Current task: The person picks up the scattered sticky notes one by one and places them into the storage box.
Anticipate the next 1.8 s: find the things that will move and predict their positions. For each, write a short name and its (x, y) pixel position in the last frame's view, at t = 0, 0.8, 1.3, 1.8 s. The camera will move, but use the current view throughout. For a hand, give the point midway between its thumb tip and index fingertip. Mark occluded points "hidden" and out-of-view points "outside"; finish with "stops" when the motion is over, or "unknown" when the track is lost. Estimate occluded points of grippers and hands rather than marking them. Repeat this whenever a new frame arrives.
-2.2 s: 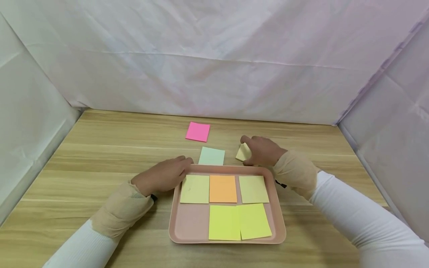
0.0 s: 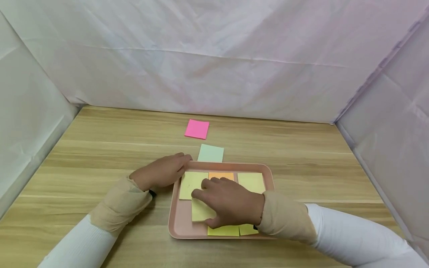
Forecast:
pale yellow sticky note pad: (206, 207) (196, 218) stops
right hand: (205, 213) (190, 219) (189, 219) (205, 185)

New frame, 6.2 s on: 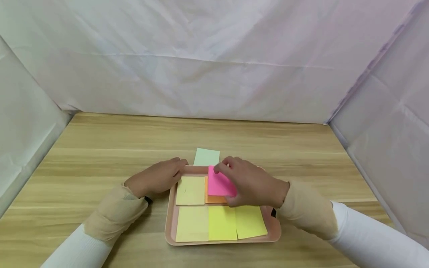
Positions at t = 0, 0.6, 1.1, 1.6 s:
pink sticky note pad: (223, 181) (232, 200) (233, 203) (234, 203)
right hand: (222, 187) (232, 206) (234, 207) (224, 189)

